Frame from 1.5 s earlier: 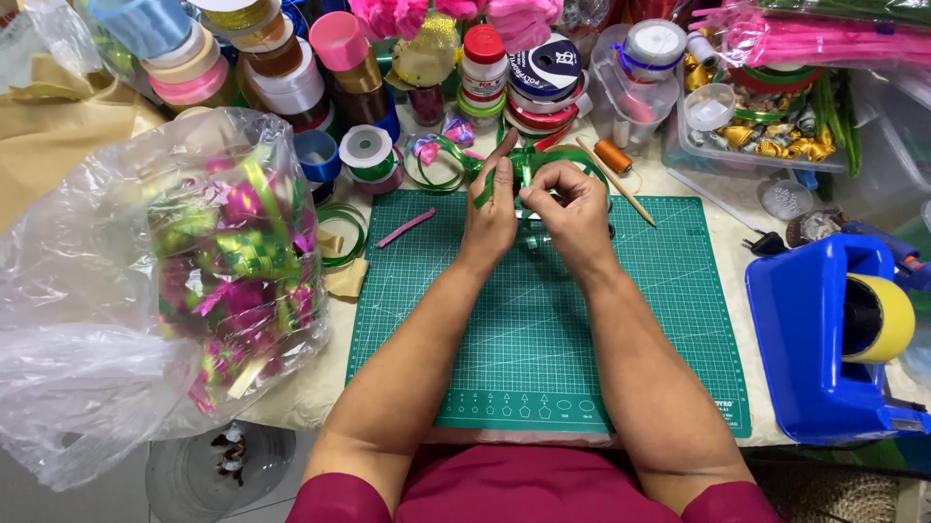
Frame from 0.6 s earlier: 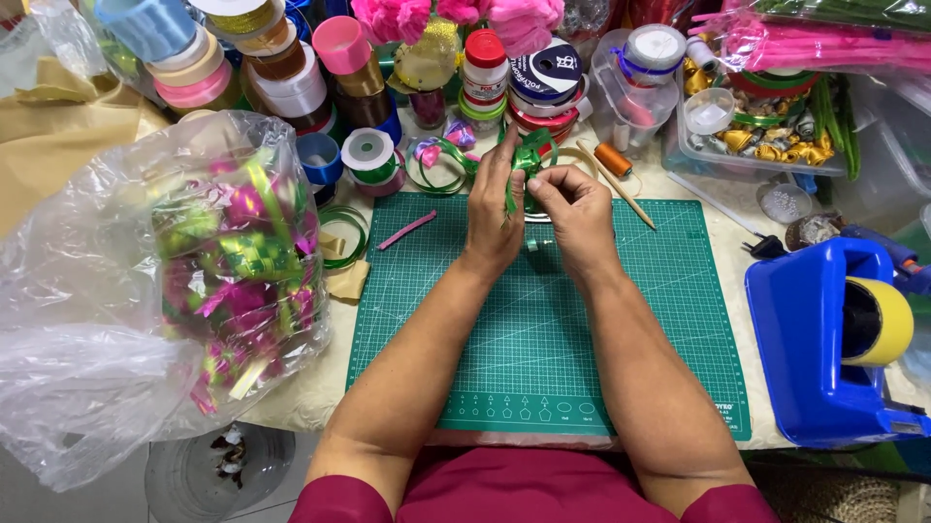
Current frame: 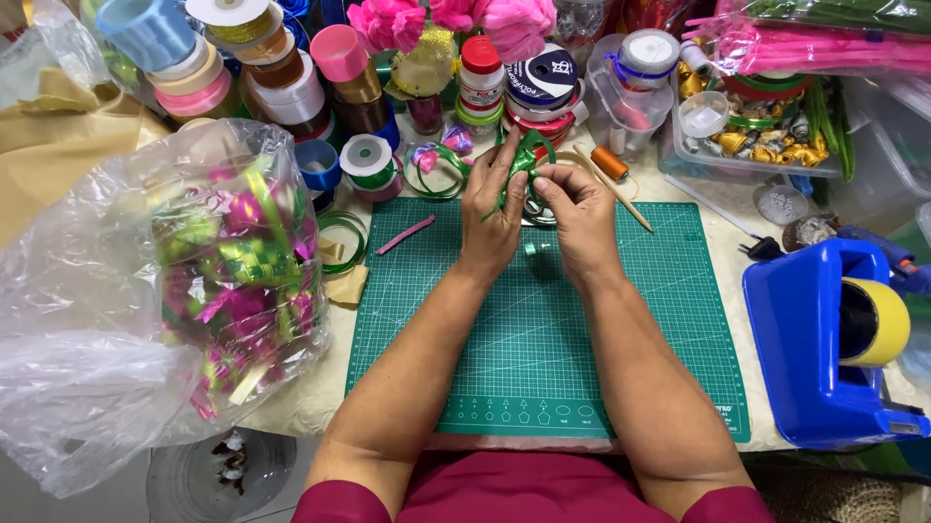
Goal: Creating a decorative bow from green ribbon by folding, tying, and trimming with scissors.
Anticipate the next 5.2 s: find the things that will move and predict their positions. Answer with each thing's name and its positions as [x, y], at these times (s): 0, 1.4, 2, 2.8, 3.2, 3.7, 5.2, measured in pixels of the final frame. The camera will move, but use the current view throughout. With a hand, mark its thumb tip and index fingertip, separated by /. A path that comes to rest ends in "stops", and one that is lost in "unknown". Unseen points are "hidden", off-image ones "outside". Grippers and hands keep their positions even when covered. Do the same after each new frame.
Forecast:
green ribbon bow: [524, 161] [530, 164] [519, 171] [521, 192] [535, 170] [539, 166] [541, 174]
left hand: [522, 175]/[515, 132] [524, 181]/[521, 137] [501, 161]/[512, 128] [510, 164]/[536, 173] [528, 171]/[530, 145] [533, 175]/[512, 125] [537, 176]/[538, 154]
right hand: [534, 177]/[535, 169] [535, 182]/[539, 181] [539, 174]/[538, 165] [517, 201]/[532, 170] [535, 184]/[549, 154] [542, 171]/[555, 154] [549, 183]/[553, 182]

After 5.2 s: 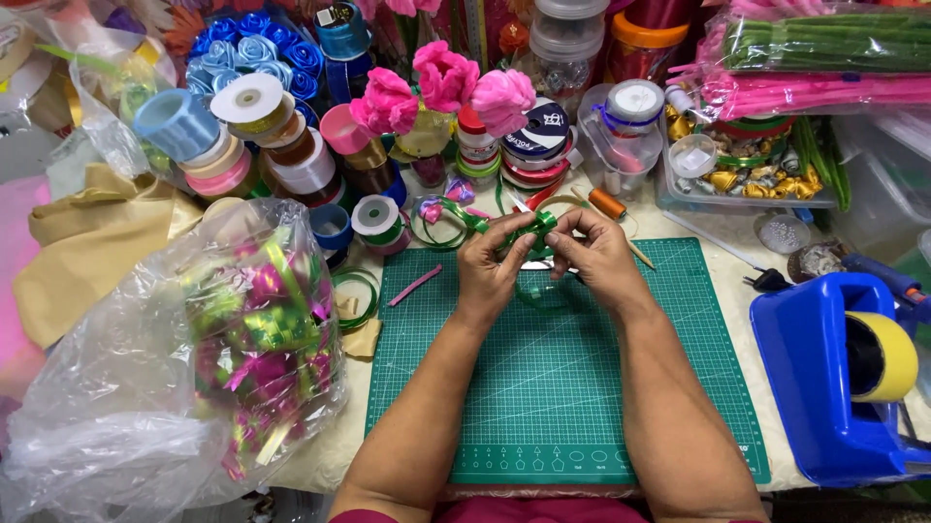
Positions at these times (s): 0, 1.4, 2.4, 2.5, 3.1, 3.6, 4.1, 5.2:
left hand: [534, 233]/[533, 212] [514, 225]/[514, 212] [531, 234]/[515, 219] [530, 233]/[513, 218] [532, 238]/[519, 220] [521, 227]/[511, 209] [521, 227]/[511, 209] [504, 219]/[514, 203]
right hand: [547, 234]/[551, 233] [537, 240]/[544, 242] [534, 246]/[544, 245] [530, 246]/[540, 243] [531, 250]/[539, 246] [535, 253]/[541, 255] [535, 248]/[543, 255] [549, 233]/[549, 225]

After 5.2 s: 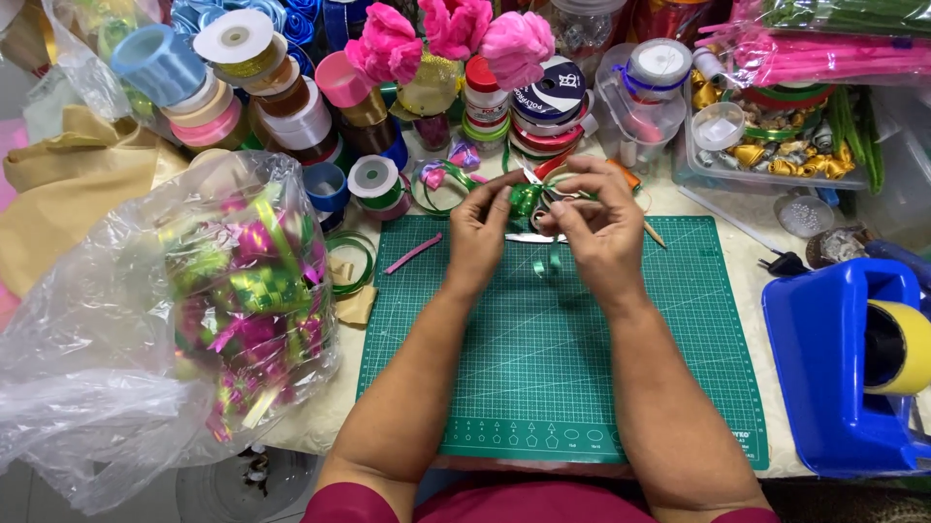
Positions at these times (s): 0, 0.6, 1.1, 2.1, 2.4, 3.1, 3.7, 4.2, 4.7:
left hand: [509, 186]/[521, 168] [510, 188]/[509, 166] [521, 191]/[514, 179] [534, 202]/[523, 180] [544, 206]/[534, 178] [538, 206]/[530, 179] stops
right hand: [556, 201]/[557, 193] [536, 208]/[540, 191] [541, 203]/[546, 206] [554, 192]/[552, 196] [548, 196]/[554, 203] [548, 198]/[555, 201] [547, 201]/[557, 208] [543, 205]/[553, 210] [537, 216]/[546, 216]

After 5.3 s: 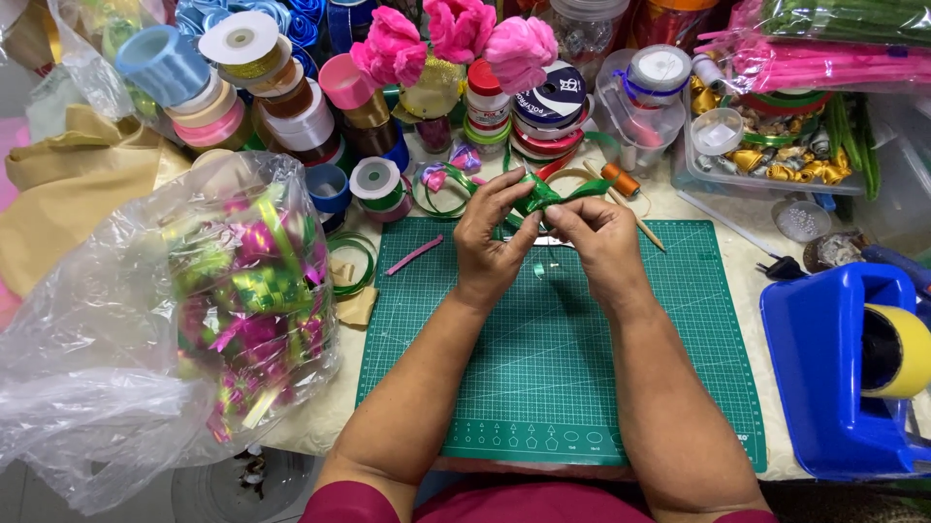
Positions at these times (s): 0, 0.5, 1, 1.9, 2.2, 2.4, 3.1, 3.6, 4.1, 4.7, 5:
left hand: [538, 211]/[529, 181] [539, 212]/[530, 181] [535, 207]/[527, 180] [537, 207]/[524, 178] [541, 209]/[533, 181] [542, 212]/[529, 182] [523, 203]/[519, 201] [536, 215]/[521, 202] [520, 217]/[514, 212] [521, 204]/[514, 206] [531, 218]/[525, 218]
right hand: [545, 209]/[546, 219] [552, 202]/[547, 222] [550, 217]/[554, 220] [552, 204]/[552, 198] [552, 200]/[558, 192] [551, 204]/[561, 190] [547, 211]/[551, 203] stops

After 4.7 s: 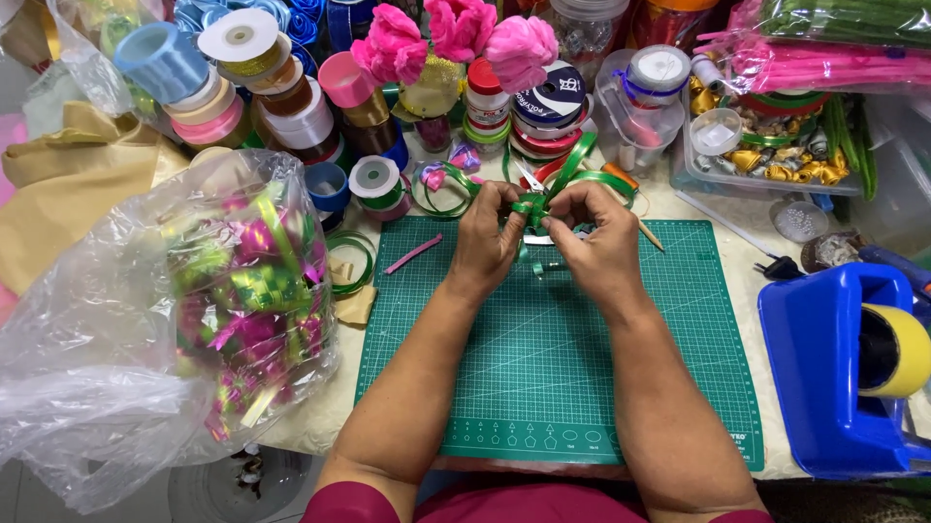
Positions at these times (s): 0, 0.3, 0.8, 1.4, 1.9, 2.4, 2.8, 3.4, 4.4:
left hand: [520, 204]/[513, 205] [530, 217]/[525, 217] [517, 219]/[521, 230] [523, 218]/[523, 215] [522, 213]/[522, 212] [521, 216]/[523, 212] [525, 220]/[525, 215] [528, 221]/[528, 213] [527, 209]/[526, 210]
right hand: [546, 218]/[553, 206] [549, 218]/[554, 208] [544, 220]/[541, 221] [548, 216]/[549, 212] stops

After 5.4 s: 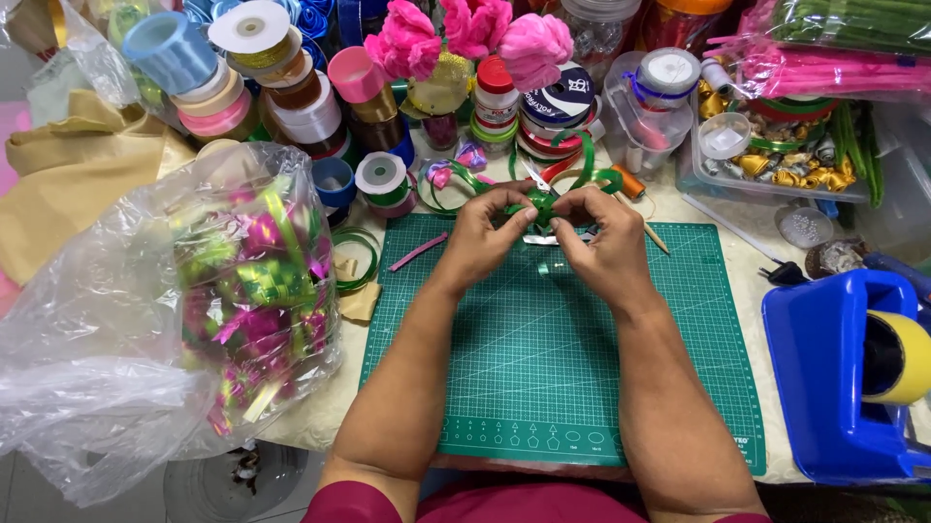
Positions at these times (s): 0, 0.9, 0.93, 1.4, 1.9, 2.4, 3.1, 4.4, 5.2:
green ribbon bow: [541, 205] [535, 216] [535, 216] [534, 214] [536, 202] [540, 204] [547, 207] [558, 188] [548, 195]
left hand: [535, 210]/[535, 208] [557, 239]/[554, 191] [556, 236]/[553, 192] [553, 232]/[550, 193] [544, 220]/[532, 165] [556, 224]/[540, 173] [539, 214]/[530, 217] [547, 212]/[546, 210] [539, 213]/[546, 210]
right hand: [554, 220]/[553, 212] [555, 220]/[559, 211] [556, 221]/[561, 212] [554, 221]/[566, 208] [555, 222]/[570, 211] [554, 219]/[570, 209] [554, 216]/[557, 220] [559, 204]/[574, 203] [550, 198]/[554, 195]

